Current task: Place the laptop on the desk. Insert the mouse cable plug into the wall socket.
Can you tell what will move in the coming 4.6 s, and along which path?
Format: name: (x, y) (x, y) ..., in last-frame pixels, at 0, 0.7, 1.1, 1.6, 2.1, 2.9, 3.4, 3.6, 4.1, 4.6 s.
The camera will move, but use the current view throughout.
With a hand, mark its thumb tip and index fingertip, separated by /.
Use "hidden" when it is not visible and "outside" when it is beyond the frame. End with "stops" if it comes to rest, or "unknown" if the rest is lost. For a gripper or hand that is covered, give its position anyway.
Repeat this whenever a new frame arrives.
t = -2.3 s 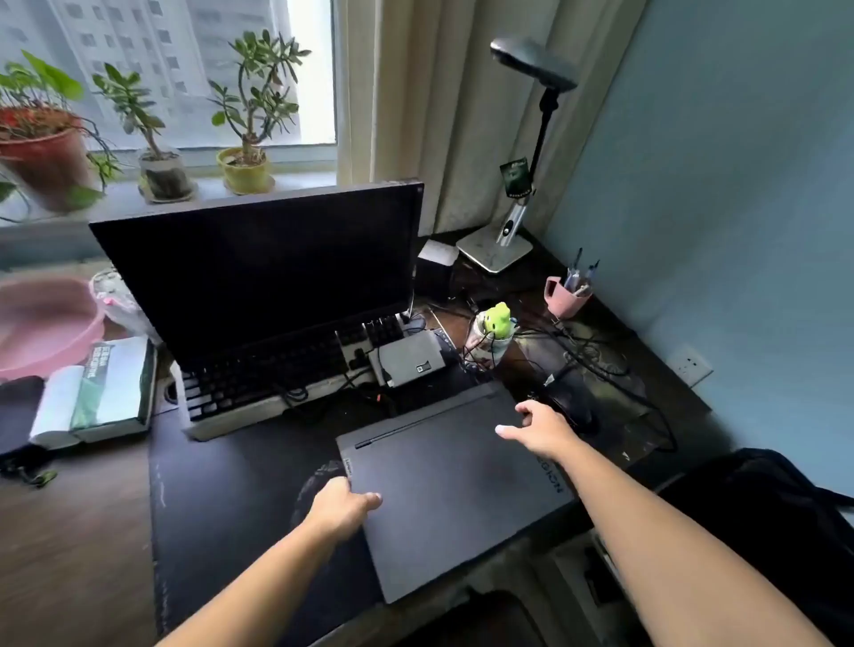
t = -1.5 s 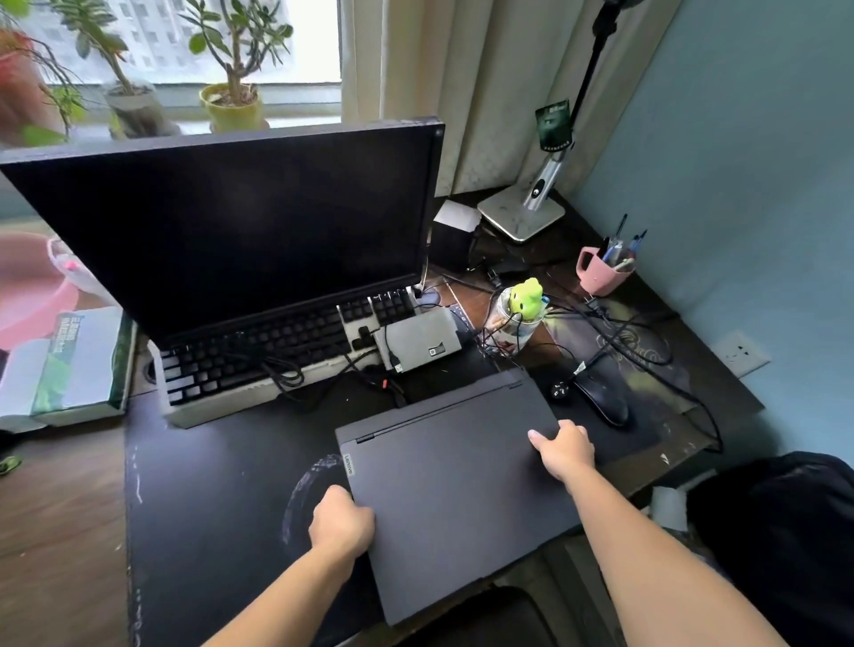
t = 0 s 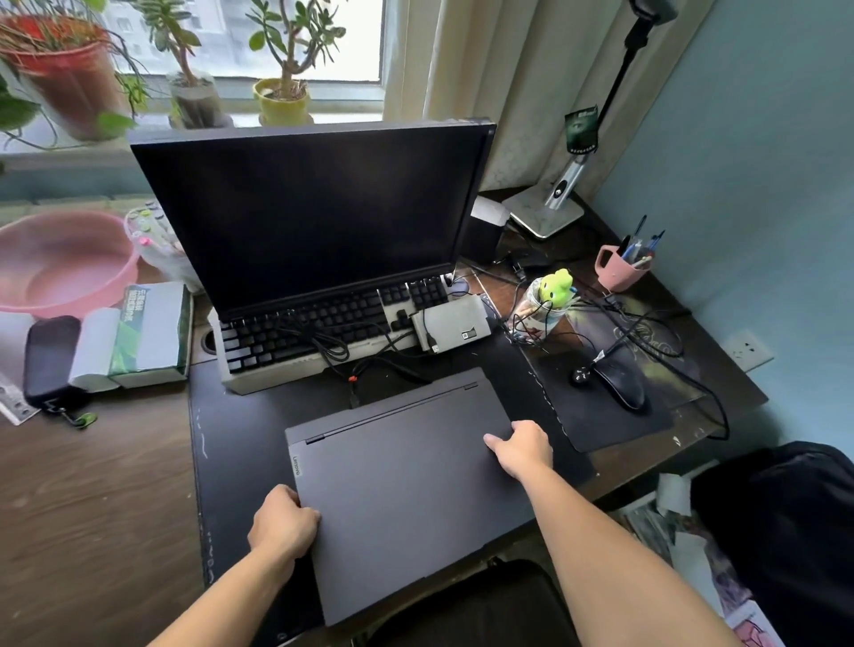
left hand: (312, 512)/(302, 508) (320, 514)/(304, 504) (321, 514)/(303, 501) (317, 514)/(300, 501) (310, 507)/(287, 446) (450, 471)/(445, 406) (434, 469)/(432, 405) (433, 468)/(432, 406) (465, 427)/(450, 422) (578, 387)/(572, 372)
right hand: (489, 435)/(515, 422) (481, 453)/(519, 426) (481, 454)/(520, 426) (478, 449)/(517, 423) (475, 458)/(511, 431) (504, 445)/(526, 393) (502, 442)/(524, 391) (510, 438)/(524, 393) (582, 386)/(587, 373) (584, 383)/(590, 355)

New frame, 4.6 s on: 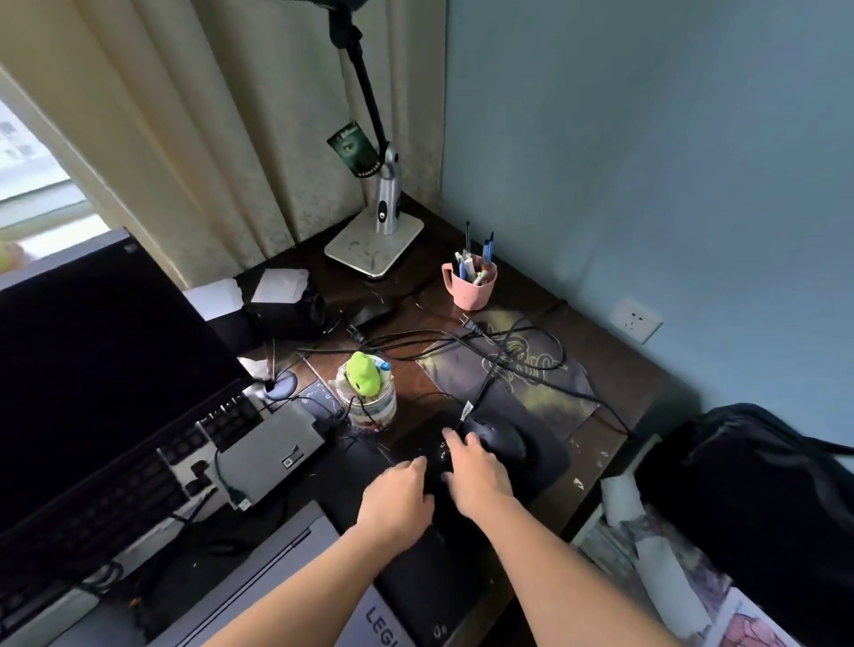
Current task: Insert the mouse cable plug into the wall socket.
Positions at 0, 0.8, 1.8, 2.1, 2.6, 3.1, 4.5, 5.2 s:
small black mouse pad: (500, 464) (481, 467) (444, 502) stops
black computer mouse: (499, 439) (499, 439) (499, 439) (462, 454) (439, 497) (423, 534) (417, 541) (417, 541)
black power plug with cord: (444, 451) (444, 451) (444, 451) (444, 451) (444, 451) (444, 451) (435, 432) (494, 387)
left hand: (427, 492)/(423, 466) (417, 468)/(398, 457) (334, 512)/(342, 496) (360, 513)/(371, 482) (360, 523)/(366, 496) (371, 545)/(378, 493) (444, 451)/(427, 438) (498, 396)/(485, 388)
right hand: (446, 467)/(447, 424) (440, 575)/(441, 540) (404, 517)/(413, 515) (440, 471)/(491, 426) (430, 525)/(442, 468) (415, 568)/(426, 495) (549, 448)/(580, 418) (562, 408)/(596, 391)

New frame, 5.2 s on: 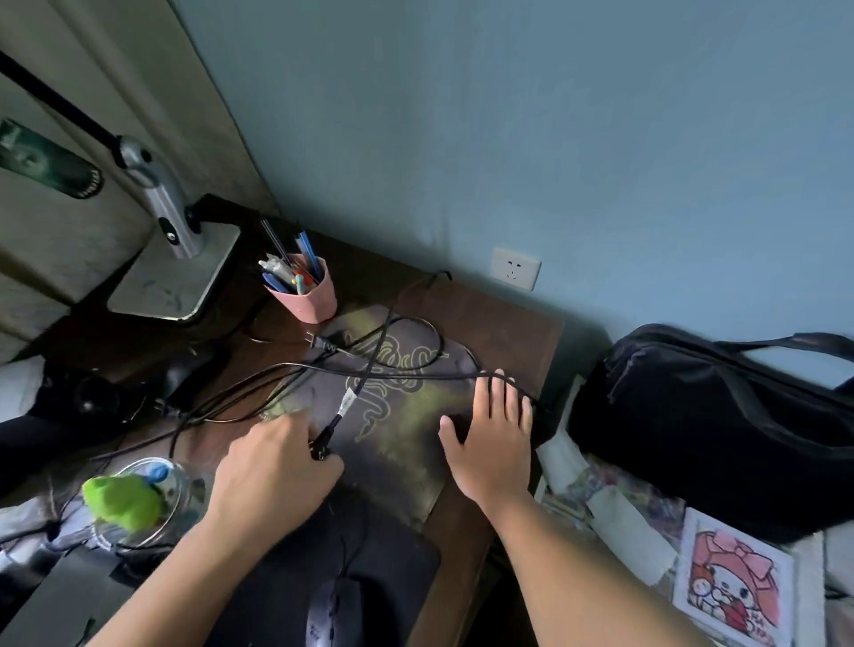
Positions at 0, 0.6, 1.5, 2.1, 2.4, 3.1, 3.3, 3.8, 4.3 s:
black power plug with cord: (320, 447) (442, 291) (511, 282) (513, 282) stops
left hand: (334, 454)/(315, 448) (459, 290)/(448, 291) (520, 282)/(507, 287) (519, 285)/(504, 287) (512, 283)/(510, 285) (503, 256)/(507, 286) (504, 248)/(510, 282) (497, 254)/(517, 277) (501, 258)/(519, 277)
right hand: (448, 414)/(485, 376) (446, 420)/(483, 383) (446, 429)/(487, 384) (452, 424)/(494, 384) (444, 420)/(490, 384) (465, 389)/(497, 383) (459, 402)/(501, 383) (453, 422)/(491, 393) (460, 413)/(498, 387)

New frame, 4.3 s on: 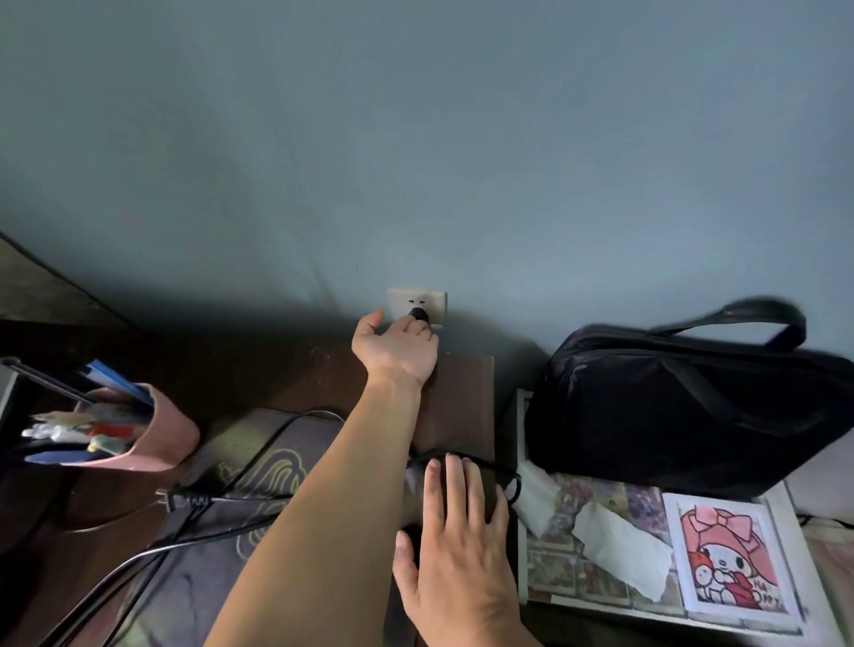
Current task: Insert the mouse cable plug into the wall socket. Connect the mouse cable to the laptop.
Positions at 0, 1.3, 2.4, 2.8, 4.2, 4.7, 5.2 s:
left hand: (392, 310)/(421, 320) outside unknown
right hand: (402, 540)/(439, 475) outside unknown

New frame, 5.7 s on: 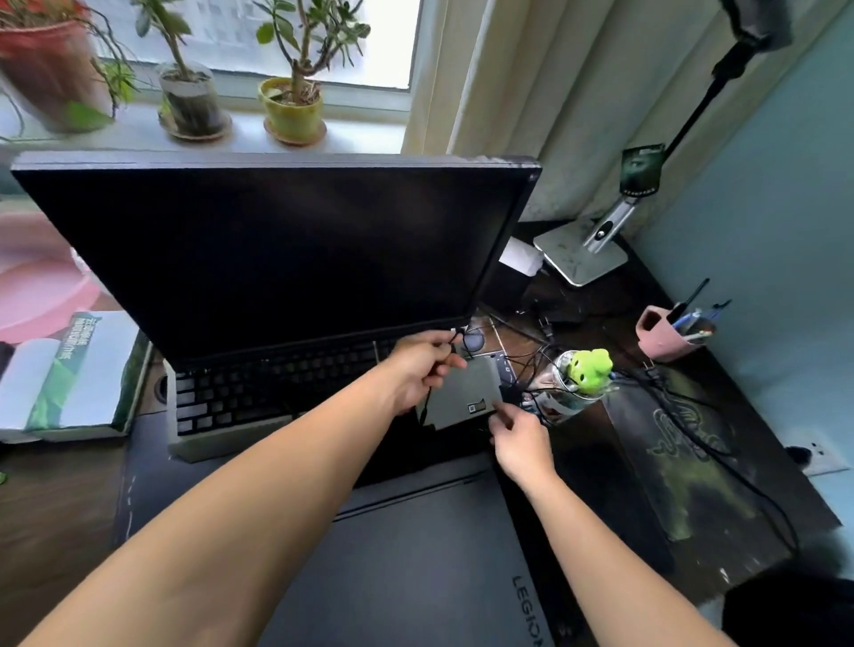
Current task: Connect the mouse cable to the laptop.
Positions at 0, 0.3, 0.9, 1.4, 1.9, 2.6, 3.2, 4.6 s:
thin black USB mouse cable: (426, 404) (445, 399) (448, 395) (379, 393) (335, 444) (345, 475) (342, 477) (340, 482)
left hand: (446, 349)/(460, 341) (470, 346)/(481, 330) (471, 340)/(489, 327) (374, 389)/(394, 381) (344, 395)/(362, 387) (306, 491)/(311, 486) (306, 491)/(312, 493) (308, 492)/(308, 497)
right hand: (492, 420)/(489, 405) (493, 401)/(490, 391) (490, 382)/(496, 375) (358, 462)/(359, 453) (332, 471)/(330, 469) (337, 457)/(342, 462) (335, 459)/(341, 471) (338, 472)/(349, 471)

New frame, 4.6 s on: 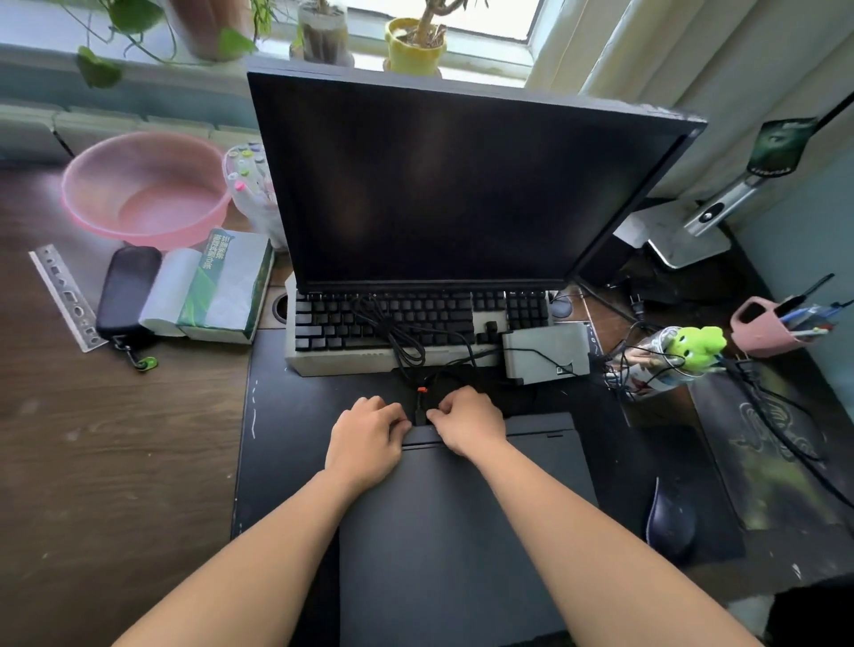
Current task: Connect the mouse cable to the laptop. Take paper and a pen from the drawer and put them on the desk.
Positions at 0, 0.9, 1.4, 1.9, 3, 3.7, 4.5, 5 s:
thin black USB mouse cable: (435, 416) (439, 436) (439, 436) hidden hidden hidden hidden hidden
left hand: (405, 420)/(402, 425) (190, 590)/(212, 540) outside outside outside outside outside outside
right hand: (431, 407)/(438, 409) (323, 564)/(326, 537) outside outside/(99, 631) outside/(130, 590) outside/(123, 602) outside outside

